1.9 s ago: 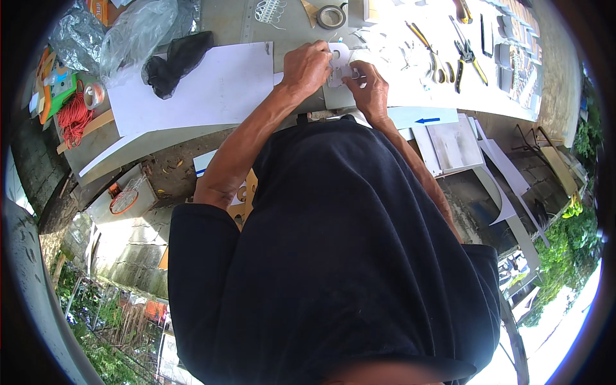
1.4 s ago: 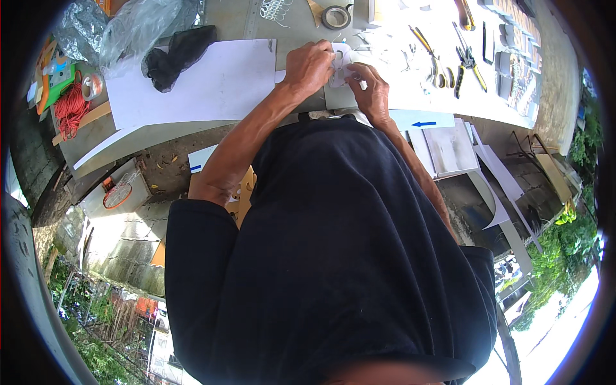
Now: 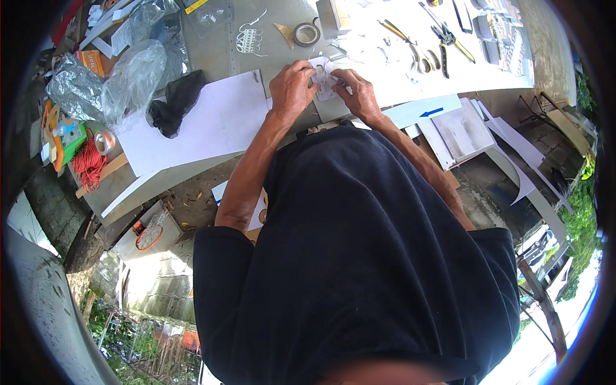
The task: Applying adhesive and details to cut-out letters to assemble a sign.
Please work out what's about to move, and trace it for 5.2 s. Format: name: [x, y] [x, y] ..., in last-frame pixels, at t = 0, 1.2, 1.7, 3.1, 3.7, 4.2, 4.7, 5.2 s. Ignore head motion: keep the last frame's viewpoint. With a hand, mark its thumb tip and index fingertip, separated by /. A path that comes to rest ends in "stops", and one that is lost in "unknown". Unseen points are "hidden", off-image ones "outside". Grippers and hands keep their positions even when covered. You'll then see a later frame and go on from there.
right hand: [335, 88]/[333, 74] [334, 88]/[329, 75] [328, 104]/[319, 92] [340, 96]/[329, 81] [330, 101]/[322, 88] [326, 98]/[319, 83] stops

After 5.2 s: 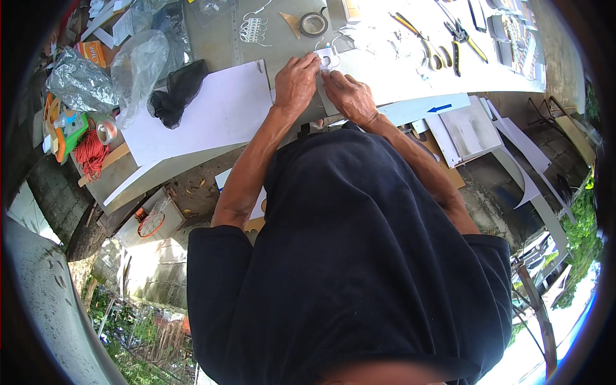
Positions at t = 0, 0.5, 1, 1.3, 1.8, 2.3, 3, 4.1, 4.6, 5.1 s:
right hand: [330, 92]/[325, 77] [331, 92]/[325, 77] [332, 92]/[326, 76] [331, 89]/[327, 75] [333, 90]/[327, 75] [345, 83]/[334, 71] [344, 86]/[347, 81] [332, 88]/[336, 88] stops

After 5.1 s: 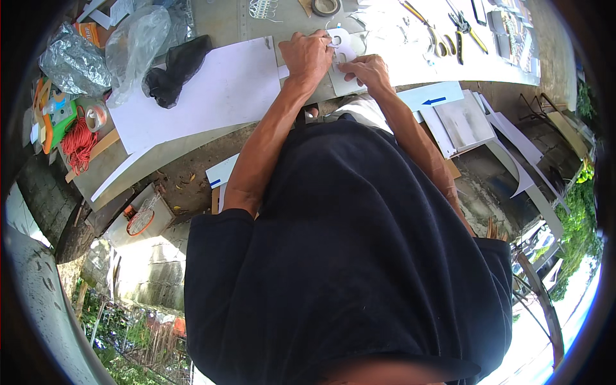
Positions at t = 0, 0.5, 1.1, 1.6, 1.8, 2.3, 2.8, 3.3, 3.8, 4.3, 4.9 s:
right hand: [340, 66]/[345, 72] [338, 66]/[343, 73] [334, 67]/[340, 74] [335, 69]/[335, 62] [336, 68]/[334, 62] [337, 67]/[338, 60] [337, 69]/[342, 60] [338, 68]/[345, 65] [339, 69]/[344, 63] [369, 62]/[367, 56] [341, 31]/[335, 18]

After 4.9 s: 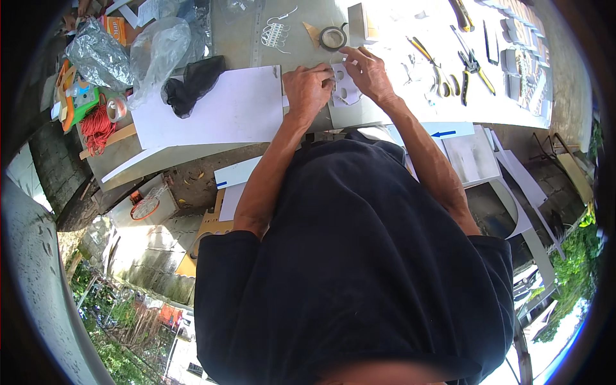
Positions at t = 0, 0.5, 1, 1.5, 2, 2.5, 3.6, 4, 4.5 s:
short white LED module string with wires: [337, 89] [326, 82] [343, 73] [349, 67] [362, 81] [364, 76] [358, 82] [362, 89] [357, 94]
left hand: [332, 82]/[331, 74] [328, 66]/[320, 61] [344, 63]/[341, 60] [341, 64]/[342, 62] [358, 72]/[357, 74] [364, 83]/[360, 77] [353, 78]/[353, 79] [360, 93]/[357, 91] [354, 98]/[351, 91]
right hand: [347, 64]/[343, 50] [342, 62]/[339, 46] [347, 56]/[343, 57] [359, 57]/[356, 63] [377, 60]/[359, 52] [376, 75]/[373, 72] [373, 79]/[365, 73] [376, 90]/[371, 86] [370, 95]/[367, 93]

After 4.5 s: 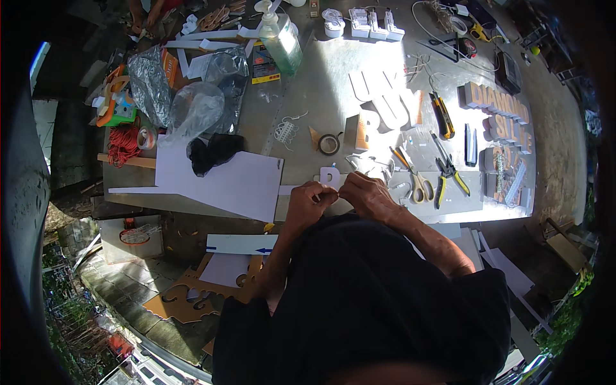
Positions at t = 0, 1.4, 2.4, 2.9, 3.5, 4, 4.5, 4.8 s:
short white LED module string with wires: [338, 194] [308, 178] [324, 171] [323, 175] [323, 176] [318, 176] [318, 176] [318, 182]
left hand: [336, 197]/[335, 192] [300, 161]/[302, 159] [317, 166]/[320, 159] [318, 167]/[319, 164] [317, 168]/[320, 166] [312, 164]/[314, 164] [315, 166]/[315, 167] [317, 171]/[317, 173]
right hand: [347, 196]/[345, 194] [325, 247]/[303, 248] [330, 170]/[330, 168] [329, 177]/[329, 174] [329, 174]/[329, 173] [322, 180]/[321, 176] [321, 182]/[320, 182] [322, 184]/[319, 187]

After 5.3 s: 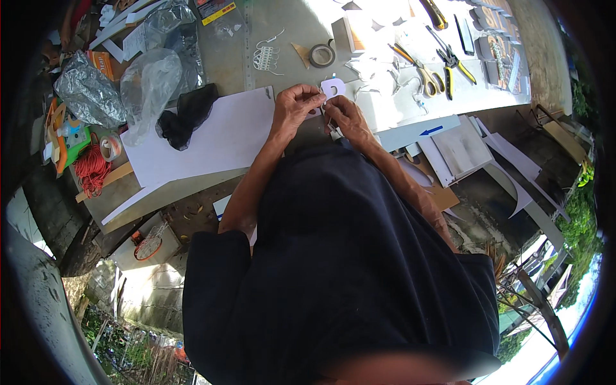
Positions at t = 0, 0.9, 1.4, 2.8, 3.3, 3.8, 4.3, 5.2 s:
short white LED module string with wires: [323, 108] [321, 105] [324, 107] [327, 97] [326, 94] stops
left hand: [323, 95]/[320, 93] [312, 85]/[310, 84] [321, 84]/[319, 83] [325, 85]/[320, 83] [324, 88]/[323, 80] [326, 89]/[323, 80] [328, 89]/[325, 83] [326, 93]/[326, 87]
right hand: [327, 106]/[326, 111] [324, 109]/[321, 109] [336, 126]/[337, 118] [334, 107]/[334, 105] [330, 99]/[333, 98] stops

